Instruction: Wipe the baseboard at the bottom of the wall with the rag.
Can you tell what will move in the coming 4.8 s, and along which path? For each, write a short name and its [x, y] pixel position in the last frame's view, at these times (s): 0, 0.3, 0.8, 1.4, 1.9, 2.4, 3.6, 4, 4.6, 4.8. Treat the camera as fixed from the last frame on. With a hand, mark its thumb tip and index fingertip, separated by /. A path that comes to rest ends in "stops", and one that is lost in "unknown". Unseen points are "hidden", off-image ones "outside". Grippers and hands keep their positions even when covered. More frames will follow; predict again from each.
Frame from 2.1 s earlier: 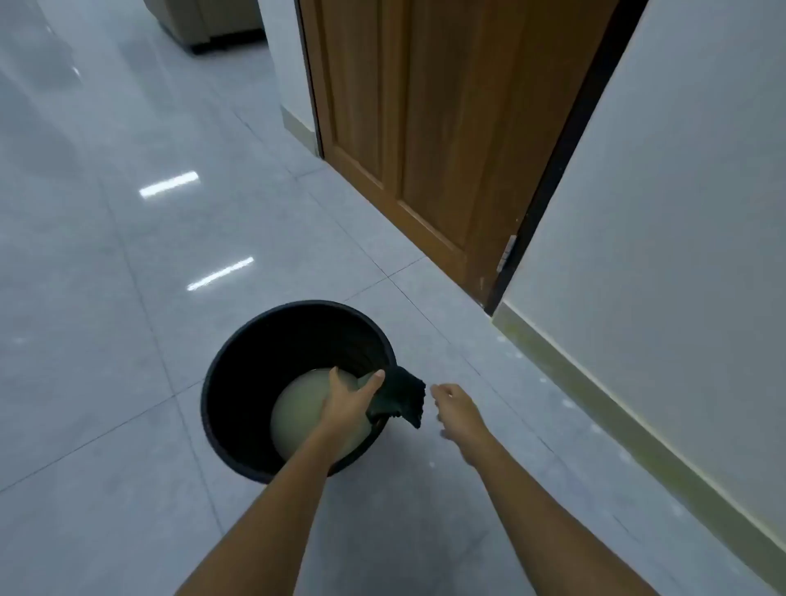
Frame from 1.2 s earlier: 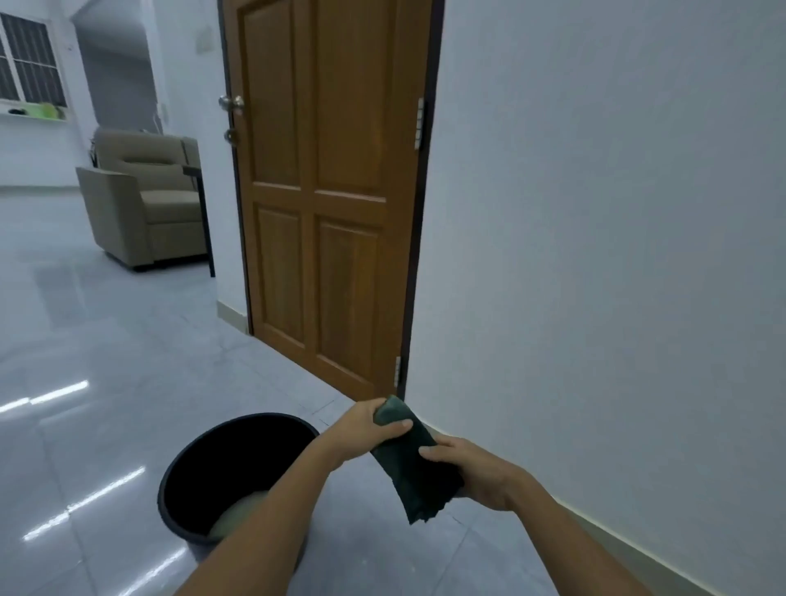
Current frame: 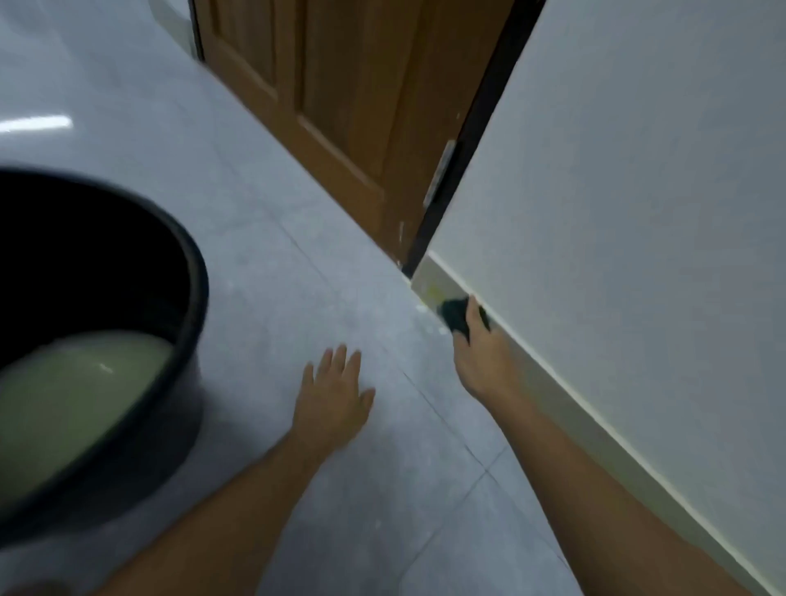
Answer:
dark green rag: [462, 316] [428, 275] [447, 313] [443, 328] [412, 291] [451, 325] [491, 358] [491, 377] [504, 389] [526, 393]
left hand: [370, 380]/[355, 340] [382, 379]/[363, 340] [380, 381]/[362, 344] [382, 378]/[365, 340] [383, 379]/[366, 338] [382, 379]/[365, 342] [433, 408]/[411, 368] stops
right hand: [458, 327]/[474, 290] [441, 298]/[418, 262] [458, 320]/[439, 295] [452, 344]/[445, 309] [426, 302]/[417, 267] [467, 333]/[445, 305] [506, 369]/[490, 331] [501, 391]/[492, 350] [517, 404]/[508, 363] [538, 431]/[529, 384]

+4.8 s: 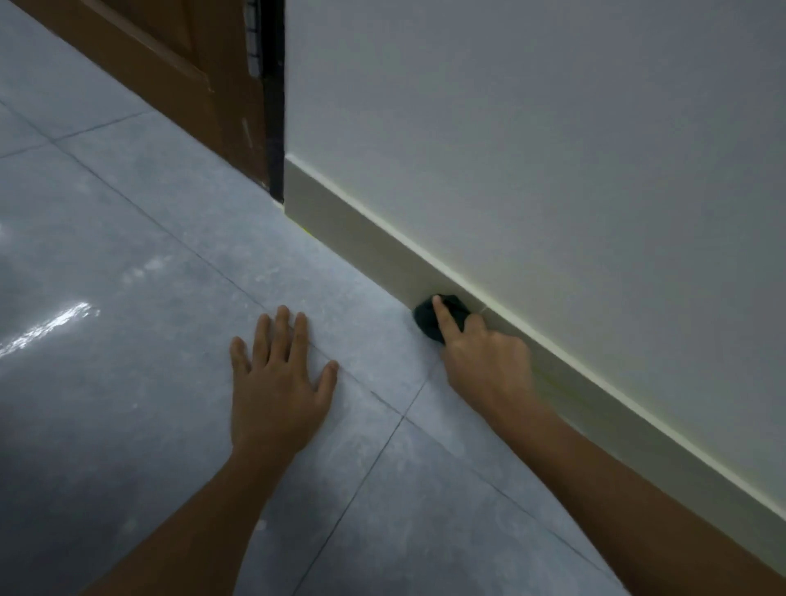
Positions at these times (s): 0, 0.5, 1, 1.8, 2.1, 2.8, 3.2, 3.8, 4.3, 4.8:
dark green rag: [440, 317] [468, 357] [472, 360] [522, 388] [507, 376] [539, 394] [554, 424] [583, 439] [577, 445] [492, 383]
left hand: [332, 363]/[298, 315] [410, 397]/[374, 348] [409, 396]/[378, 345] [410, 397]/[379, 347] [488, 441]/[453, 385] [493, 446]/[454, 386] [493, 446]/[454, 385] [541, 468]/[507, 406] [542, 474]/[498, 404] [435, 417]/[403, 362]
right hand: [459, 356]/[442, 306] [486, 371]/[466, 322] [490, 375]/[466, 331] [540, 405]/[519, 357] [533, 417]/[511, 372] [556, 413]/[541, 359] [569, 440]/[549, 390] [614, 476]/[586, 427] [585, 489]/[578, 436] [497, 396]/[495, 351]

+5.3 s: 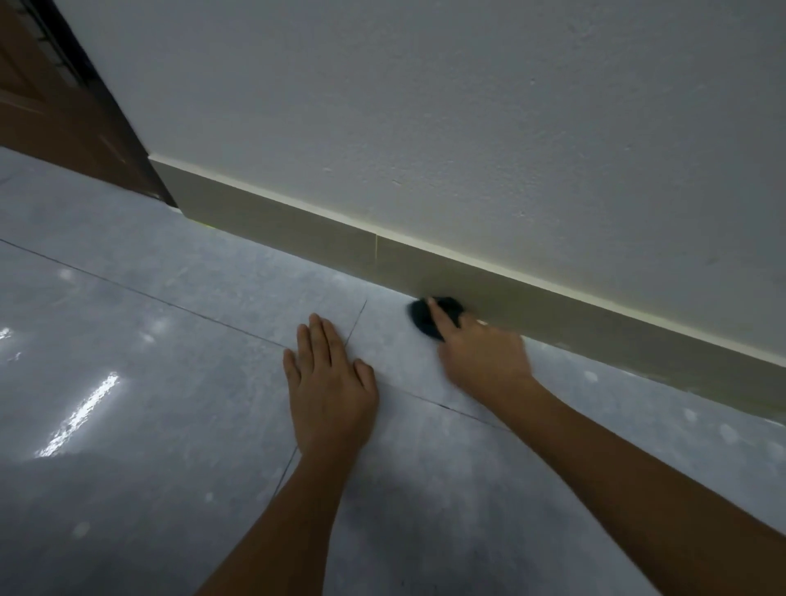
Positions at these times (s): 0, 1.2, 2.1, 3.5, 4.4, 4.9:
dark green rag: [436, 316] [578, 359] [595, 371] [707, 417] outside outside
left hand: [357, 358]/[319, 316] [489, 390]/[451, 354] [523, 399]/[472, 348] [669, 451]/[622, 393] [684, 466]/[640, 399] [681, 466]/[619, 404]
right hand: [445, 332]/[425, 289] [610, 398]/[575, 350] [600, 388]/[592, 343] [705, 436]/[710, 391] outside outside

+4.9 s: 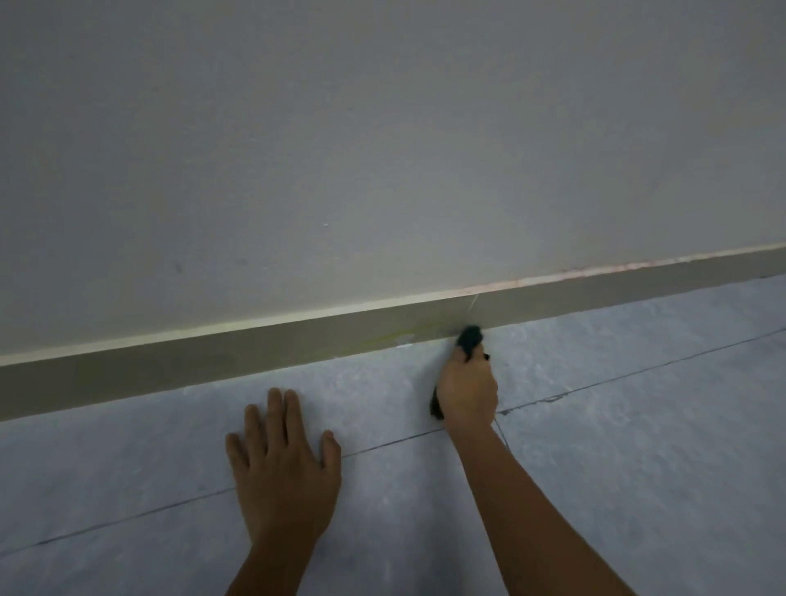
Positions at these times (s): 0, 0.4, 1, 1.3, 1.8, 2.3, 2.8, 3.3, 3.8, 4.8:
dark green rag: [464, 353] [426, 319] [416, 345] [437, 330] [448, 336] [369, 346] [376, 373] [429, 349] [394, 359] [349, 342]
left hand: [327, 434]/[283, 402] [323, 412]/[277, 378] [320, 416]/[279, 382] [320, 417]/[281, 387] [247, 437]/[213, 388] [251, 434]/[217, 385] [249, 434]/[215, 387] [249, 433]/[215, 388] [234, 437]/[199, 391] [177, 457]/[138, 420]
right hand: [466, 345]/[476, 342] [442, 305]/[440, 309] [427, 328]/[426, 333] [451, 316]/[449, 318] [459, 322]/[455, 323] [383, 324]/[374, 327] [387, 350]/[389, 357] [408, 357]/[436, 340] [412, 365]/[395, 343] [376, 354]/[350, 326]

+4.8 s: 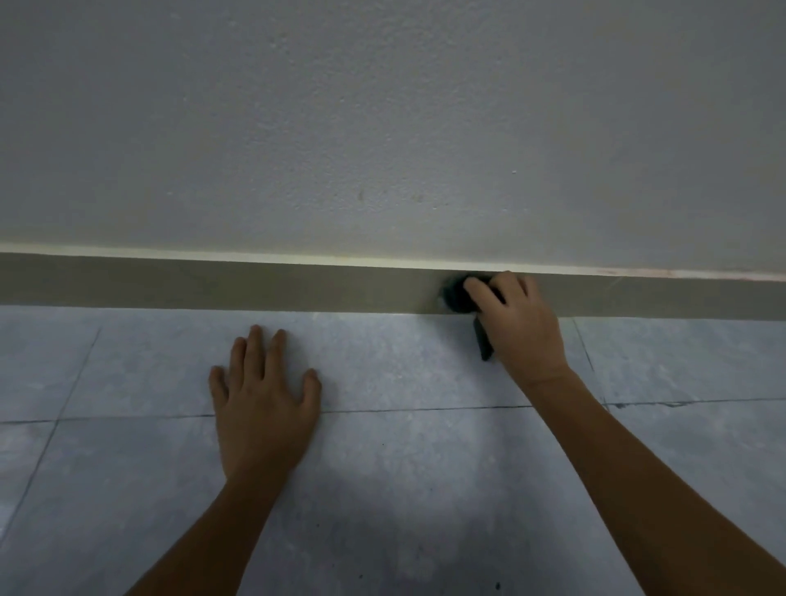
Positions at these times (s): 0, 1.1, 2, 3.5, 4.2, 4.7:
dark green rag: [472, 301] [400, 301] [479, 322] [297, 321] [239, 318] [5, 298]
left hand: [311, 372]/[276, 332] [260, 370]/[242, 337] [218, 370]/[185, 328] [107, 388]/[59, 343] outside outside
right hand: [495, 318]/[478, 285] [422, 308]/[409, 283] [513, 359]/[496, 323] [320, 348]/[302, 315] [273, 346]/[243, 313] [28, 288]/[8, 272]

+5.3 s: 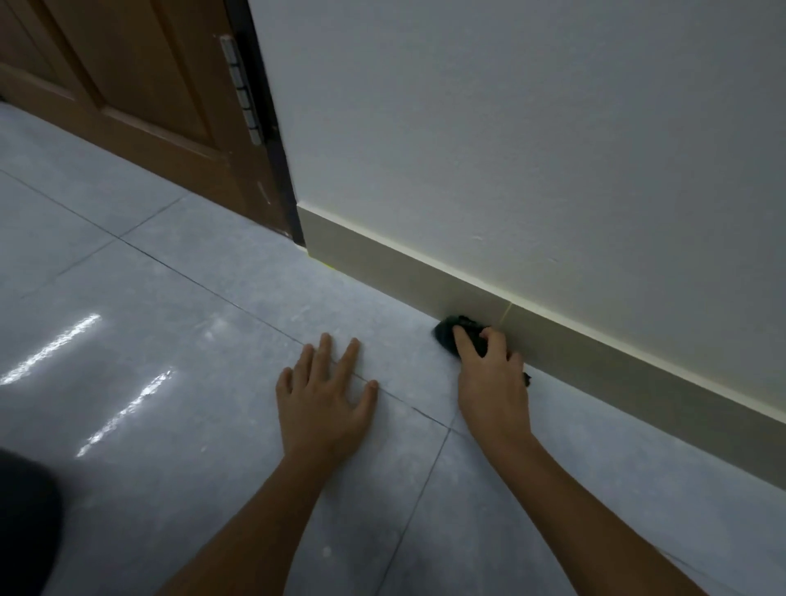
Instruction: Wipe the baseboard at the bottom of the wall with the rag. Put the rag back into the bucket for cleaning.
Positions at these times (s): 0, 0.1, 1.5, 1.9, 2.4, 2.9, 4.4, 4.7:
dark green rag: [464, 338] [451, 328] [354, 309] [316, 301] [295, 289] [335, 313] hidden hidden
left hand: [372, 378]/[352, 332] [349, 369]/[336, 328] [298, 350]/[264, 313] [299, 356]/[266, 317] [295, 347]/[259, 311] [284, 319]/[276, 306] unknown
right hand: [473, 379]/[462, 337] [477, 372]/[459, 328] [347, 285]/[356, 278] [308, 275]/[321, 279] [288, 266]/[304, 261] [336, 298]/[327, 291] unknown

